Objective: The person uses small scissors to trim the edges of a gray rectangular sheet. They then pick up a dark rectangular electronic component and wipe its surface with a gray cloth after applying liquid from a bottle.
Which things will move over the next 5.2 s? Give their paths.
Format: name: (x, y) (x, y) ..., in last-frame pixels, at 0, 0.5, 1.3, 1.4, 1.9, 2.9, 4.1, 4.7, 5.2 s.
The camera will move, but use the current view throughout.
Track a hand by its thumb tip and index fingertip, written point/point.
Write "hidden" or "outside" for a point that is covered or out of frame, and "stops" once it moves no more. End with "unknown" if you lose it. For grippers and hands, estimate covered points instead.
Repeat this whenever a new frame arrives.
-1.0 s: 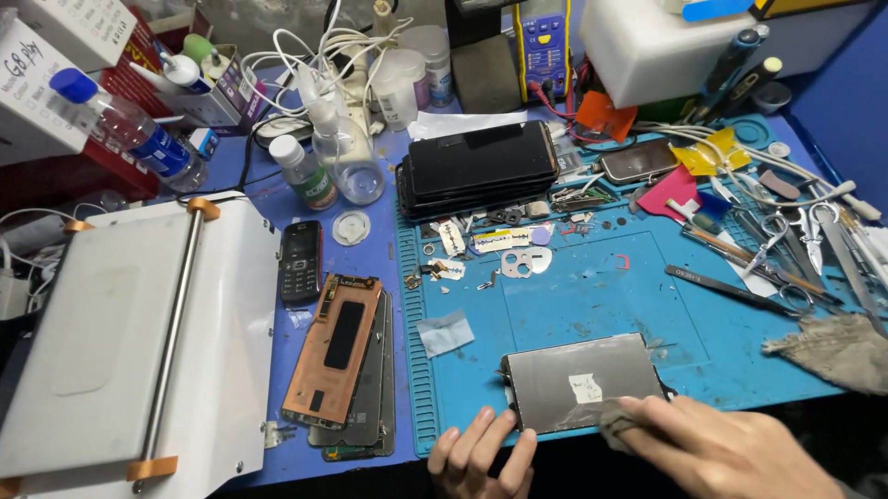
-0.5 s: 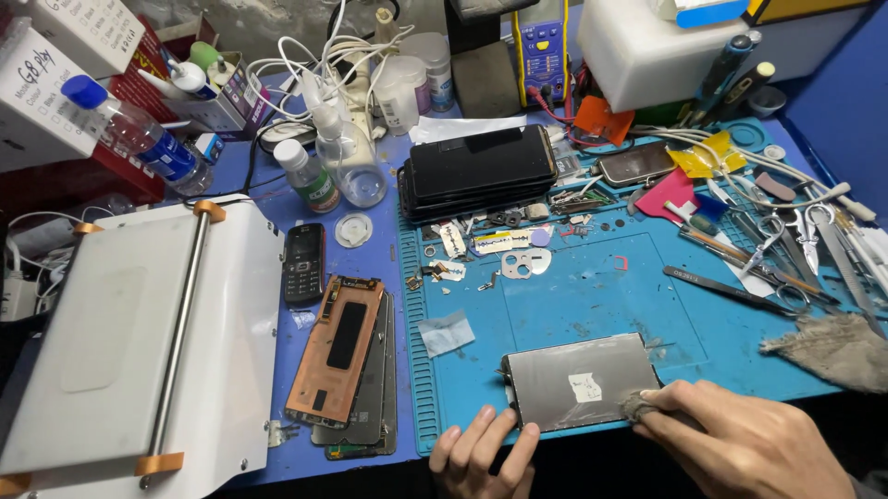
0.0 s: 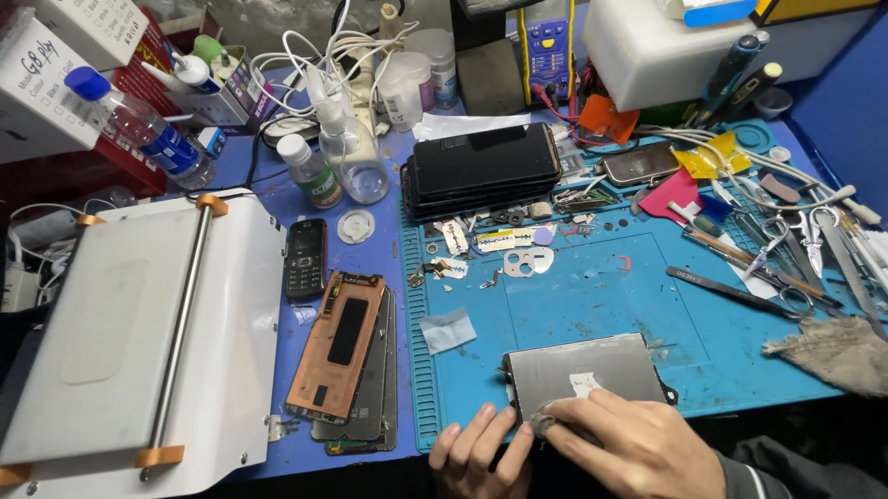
small gray cloth: (547, 420) (582, 416) (586, 406) (567, 423) (571, 418) (585, 417) (535, 432) (674, 445) (491, 468)
left hand: (524, 444)/(531, 427) (524, 439)/(538, 423) (525, 441)/(536, 422) (523, 445)/(540, 423) (525, 434)/(536, 418) (535, 428)/(536, 425) (513, 459)/(518, 450) (532, 465)/(517, 468) (484, 489)/(458, 488)
right hand: (578, 441)/(559, 430) (618, 436)/(596, 423) (613, 421)/(584, 412) (600, 445)/(573, 425) (610, 432)/(582, 416) (620, 432)/(590, 430) (581, 442)/(551, 435) (697, 455)/(686, 451) (523, 449)/(515, 457)

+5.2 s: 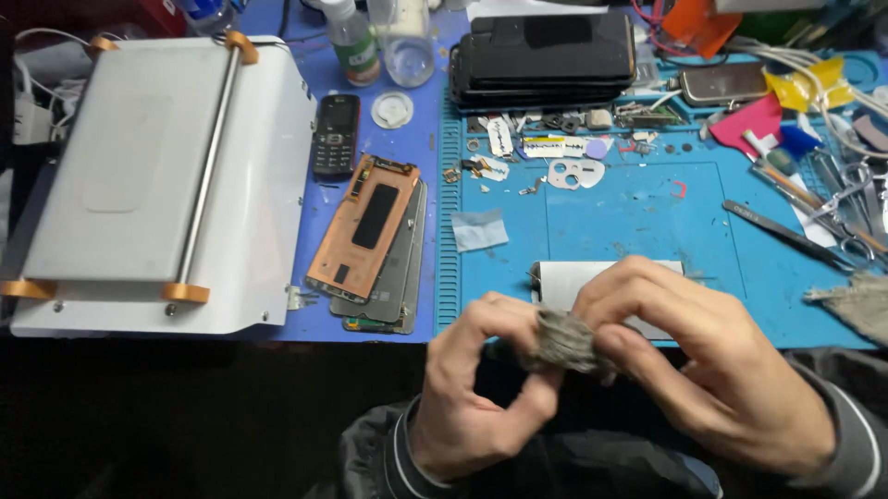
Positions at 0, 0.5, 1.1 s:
small gray cloth: (569, 342) (405, 258) (394, 258)
clear spray bottle: (407, 44) (407, 44) (482, 50)
left hand: (559, 360)/(534, 354) (388, 258)/(370, 199) (354, 245)/(375, 214)

